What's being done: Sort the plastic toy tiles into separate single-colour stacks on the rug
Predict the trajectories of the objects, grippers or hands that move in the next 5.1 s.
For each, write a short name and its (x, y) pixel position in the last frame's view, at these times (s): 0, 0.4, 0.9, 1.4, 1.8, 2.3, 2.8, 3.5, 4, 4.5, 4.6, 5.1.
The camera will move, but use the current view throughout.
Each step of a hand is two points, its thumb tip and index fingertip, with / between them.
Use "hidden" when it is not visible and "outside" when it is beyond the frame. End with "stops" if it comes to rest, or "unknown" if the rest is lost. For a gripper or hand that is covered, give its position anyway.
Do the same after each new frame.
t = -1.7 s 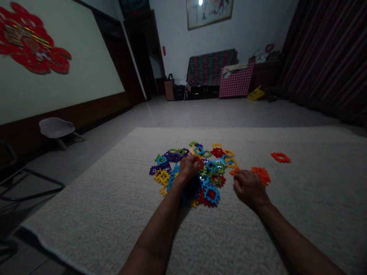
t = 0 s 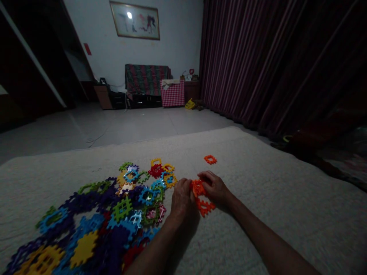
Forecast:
solid orange square tile: hidden (211, 182) (216, 176) (217, 174) (212, 158) stops
left hand: (188, 189)/(193, 183) (188, 190)/(192, 182) (188, 190)/(192, 182) (189, 190)/(193, 182) (189, 191)/(194, 183) (190, 192)/(193, 183) (183, 183)/(187, 177) (183, 182)/(186, 173) (167, 189)/(170, 185) (166, 232)/(168, 228) (160, 225)/(163, 221) (187, 197)/(189, 188)
right hand: (204, 184)/(198, 176) (214, 173)/(210, 168) (215, 180)/(209, 166) (216, 176)/(215, 165) (209, 158)/(212, 155) (208, 161)/(211, 155) (208, 161)/(211, 156) (206, 178)/(201, 175) (204, 178)/(201, 177) (205, 178)/(201, 177) (204, 178)/(201, 177) (208, 183)/(200, 176)

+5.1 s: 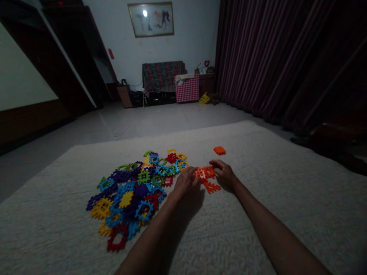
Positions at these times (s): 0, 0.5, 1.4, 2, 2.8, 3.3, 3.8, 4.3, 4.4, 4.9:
orange lattice square tile: (201, 173) (207, 171) (223, 156) (221, 148) (220, 149) (225, 147) stops
orange square tile with round hole: hidden hidden hidden hidden hidden hidden (204, 174) (201, 176) (202, 174) (216, 164)
left hand: (196, 178)/(198, 171) (205, 175)/(204, 166) (205, 174)/(204, 167) (204, 174)/(204, 167) (204, 174)/(204, 168) (203, 170)/(201, 164) (189, 166)/(192, 162) stops
right hand: (215, 169)/(209, 164) (210, 174)/(207, 167) (225, 160)/(224, 153) (225, 151)/(222, 144) (216, 152)/(224, 144) (222, 150)/(228, 144) (210, 165)/(204, 158) (205, 178)/(199, 175) (206, 173)/(202, 172) (216, 159)/(214, 158)

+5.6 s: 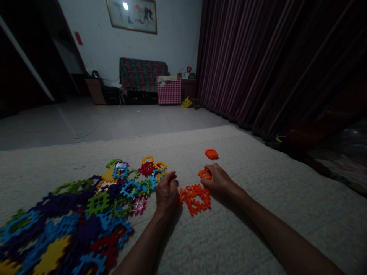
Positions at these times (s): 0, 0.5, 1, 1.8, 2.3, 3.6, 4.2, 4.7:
orange square tile with round hole: (205, 175) (208, 172) (216, 148) (212, 151) stops
orange open square tile: (194, 192) (194, 192) (194, 192) (194, 192) (194, 192) (194, 192) (193, 192) (201, 176)
left hand: (173, 180)/(176, 173) (174, 180)/(176, 174) (174, 180)/(177, 174) (175, 180)/(178, 175) (175, 181)/(178, 175) (172, 182)/(177, 174) (177, 184)/(182, 178) (186, 188)/(188, 178)
right hand: (203, 179)/(204, 171) (206, 176)/(206, 168) (213, 151)/(216, 146) (210, 153)/(212, 150) (209, 154)/(214, 148) (205, 161)/(202, 156) (196, 200)/(191, 196) (199, 188)/(193, 174)

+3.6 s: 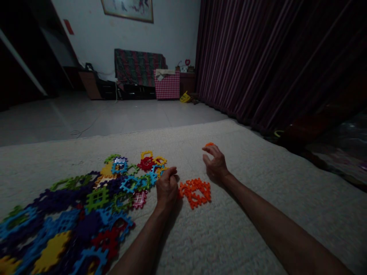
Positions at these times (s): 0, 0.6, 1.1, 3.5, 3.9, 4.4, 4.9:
orange open square tile: (195, 186) (193, 186) (201, 170) (211, 146) stops
orange open triangle tile: (197, 201) hidden hidden hidden (220, 149) (216, 150) (215, 152)
left hand: (172, 176)/(177, 169) (177, 178)/(182, 172) (186, 181)/(188, 172) (184, 182)/(190, 176) stops
right hand: (205, 155)/(202, 150) (196, 194)/(191, 189) (199, 181)/(193, 169) unknown

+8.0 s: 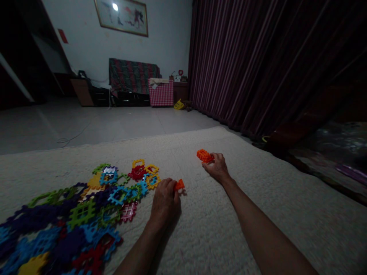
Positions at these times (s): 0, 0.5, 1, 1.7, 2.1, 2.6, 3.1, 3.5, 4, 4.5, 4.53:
solid orange triangle tile: (179, 184) (180, 186) (180, 187) (190, 181) (190, 180) (191, 179) (206, 163) (210, 158) stops
left hand: (174, 190)/(179, 185) (173, 190)/(177, 182) (176, 188)/(180, 187) (184, 186)/(185, 187) (183, 187)/(184, 187) (182, 188)/(184, 186) (181, 188)/(184, 187) (181, 188)/(185, 188) (181, 187)/(184, 188) (175, 184)/(179, 179) (173, 184)/(178, 178)
right hand: (204, 163)/(209, 155) (206, 161)/(208, 154) (185, 190)/(178, 185) (189, 185)/(189, 177) (188, 184)/(186, 176) (188, 181)/(187, 174) (203, 164)/(202, 159) (208, 159)/(208, 154) stops

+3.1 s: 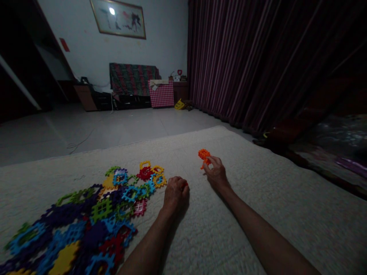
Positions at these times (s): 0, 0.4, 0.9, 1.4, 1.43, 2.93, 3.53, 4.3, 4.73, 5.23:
small orange triangle tile: (187, 189) (186, 187) (185, 186) (184, 184) (184, 184) (193, 165) (211, 159) stops
left hand: (185, 186)/(188, 185) (185, 185)/(188, 186) (185, 185)/(188, 185) (179, 182)/(183, 178) (177, 182)/(182, 177) (171, 182)/(172, 173) (171, 181)/(173, 173) (171, 181)/(174, 173) (171, 181)/(175, 173) (177, 201)/(181, 207)
right hand: (204, 164)/(203, 159) (209, 159)/(209, 154) (208, 159)/(208, 154) (209, 157)/(211, 153) (210, 157)/(210, 153) (191, 171)/(193, 163) (206, 163)/(213, 156) (205, 163)/(213, 156) (201, 166)/(200, 159) (203, 192)/(200, 185)

